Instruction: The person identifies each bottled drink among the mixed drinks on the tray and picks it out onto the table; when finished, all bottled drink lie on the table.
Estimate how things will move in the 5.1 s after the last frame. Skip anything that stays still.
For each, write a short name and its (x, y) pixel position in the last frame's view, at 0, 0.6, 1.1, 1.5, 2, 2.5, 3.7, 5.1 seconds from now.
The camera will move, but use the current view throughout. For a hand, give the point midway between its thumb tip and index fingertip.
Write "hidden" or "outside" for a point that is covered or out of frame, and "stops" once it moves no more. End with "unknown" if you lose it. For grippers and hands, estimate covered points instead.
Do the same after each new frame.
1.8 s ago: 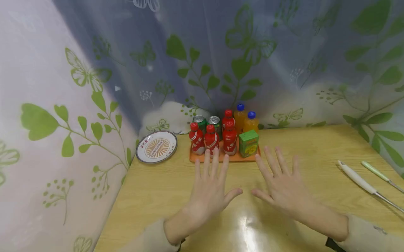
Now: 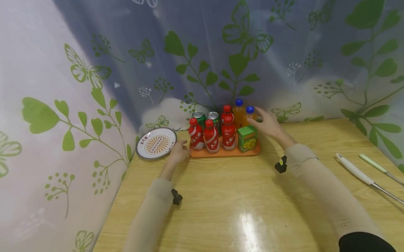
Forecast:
orange soda bottle with blue cap: (250, 119) (249, 118) (248, 117) (253, 114) (257, 109) (261, 111) (272, 116) (272, 118)
right hand: (248, 113) (247, 115) (246, 114) (251, 108) (257, 102) (262, 102) (273, 109) (275, 108)

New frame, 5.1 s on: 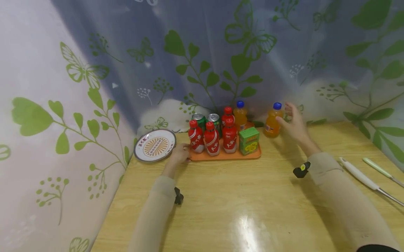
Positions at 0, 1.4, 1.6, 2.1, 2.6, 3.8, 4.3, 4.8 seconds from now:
red bottle with red cap: (230, 137) (230, 137) (230, 137) (228, 136) (226, 134) (230, 121) (232, 120) (234, 123)
right hand: (277, 110) (230, 130) (229, 132) (228, 133) (225, 130) (231, 113) (235, 112) (236, 115)

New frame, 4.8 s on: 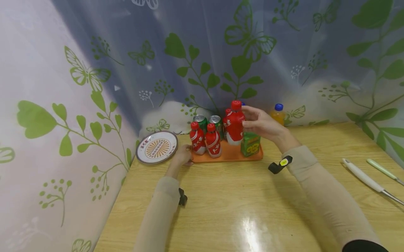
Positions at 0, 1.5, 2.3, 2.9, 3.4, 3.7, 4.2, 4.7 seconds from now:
red bottle with red cap: (235, 124) (285, 118) (297, 118) (295, 120) stops
right hand: (237, 116) (286, 110) (295, 111) (291, 113) (292, 113) (293, 113) (294, 114) (264, 115)

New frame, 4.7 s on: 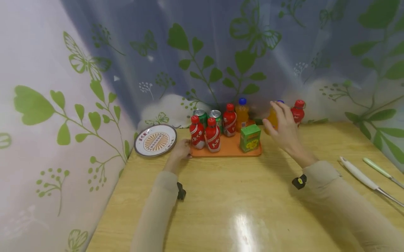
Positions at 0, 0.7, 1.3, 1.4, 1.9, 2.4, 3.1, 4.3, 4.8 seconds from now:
red bottle with red cap: (213, 135) (213, 135) (213, 135) (213, 135) (212, 136) (211, 136) (211, 133) (216, 126) (222, 126)
right hand: (265, 112) (225, 125) (215, 129) (214, 129) (212, 131) (211, 132) (210, 129) (217, 118) (227, 118)

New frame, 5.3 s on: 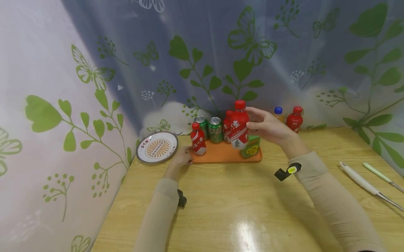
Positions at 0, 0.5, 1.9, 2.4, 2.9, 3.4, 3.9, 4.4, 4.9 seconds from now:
red bottle with red cap: (239, 125) (261, 117) (272, 133) stops
right hand: (242, 117) (263, 109) (271, 126) (271, 129) (271, 130) (250, 123) (214, 132) (204, 133) (197, 133)

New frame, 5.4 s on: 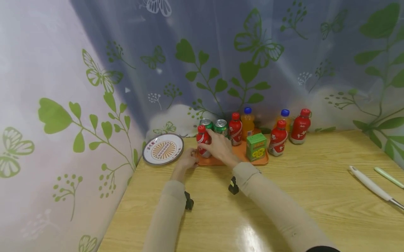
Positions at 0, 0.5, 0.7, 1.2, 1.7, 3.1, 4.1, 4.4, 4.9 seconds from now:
red bottle with red cap: (204, 141) (205, 142) (205, 142) (205, 141) (205, 142) (221, 141) (265, 131) (282, 131) (299, 129)
right hand: (203, 136) (203, 136) (204, 135) (203, 134) (206, 135) (224, 132) (266, 123) (282, 123) (297, 125)

